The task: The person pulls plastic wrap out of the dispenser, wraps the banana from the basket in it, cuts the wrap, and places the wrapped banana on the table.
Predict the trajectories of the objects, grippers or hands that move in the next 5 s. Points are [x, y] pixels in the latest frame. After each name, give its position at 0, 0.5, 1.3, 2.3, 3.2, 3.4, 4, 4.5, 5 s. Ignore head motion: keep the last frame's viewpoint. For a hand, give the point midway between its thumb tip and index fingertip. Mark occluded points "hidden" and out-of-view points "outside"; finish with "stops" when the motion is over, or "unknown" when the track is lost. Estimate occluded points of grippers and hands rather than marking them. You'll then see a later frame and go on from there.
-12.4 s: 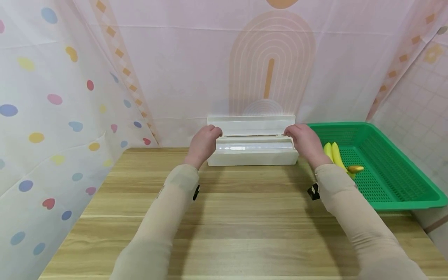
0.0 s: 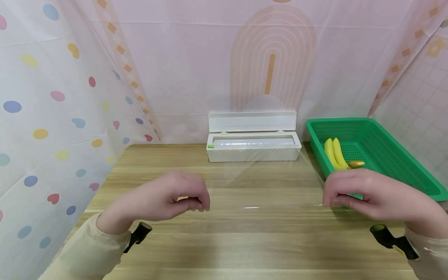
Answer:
clear plastic wrap: [262, 180] [260, 189] [259, 199] [258, 201] stops
left hand: [194, 208] [196, 225] [201, 242] [205, 250] [206, 254] [205, 254] [205, 247] [214, 213] [220, 204]
right hand: [319, 205] [309, 224] [296, 244] [288, 250] stops

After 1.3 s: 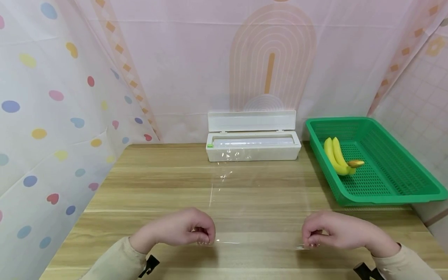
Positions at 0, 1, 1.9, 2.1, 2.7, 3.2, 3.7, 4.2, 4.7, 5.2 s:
left hand: [200, 242] [205, 250] [205, 253] [204, 254] [205, 246] [214, 213] [220, 204] [220, 210] [218, 211] unknown
right hand: [296, 244] [287, 249] stops

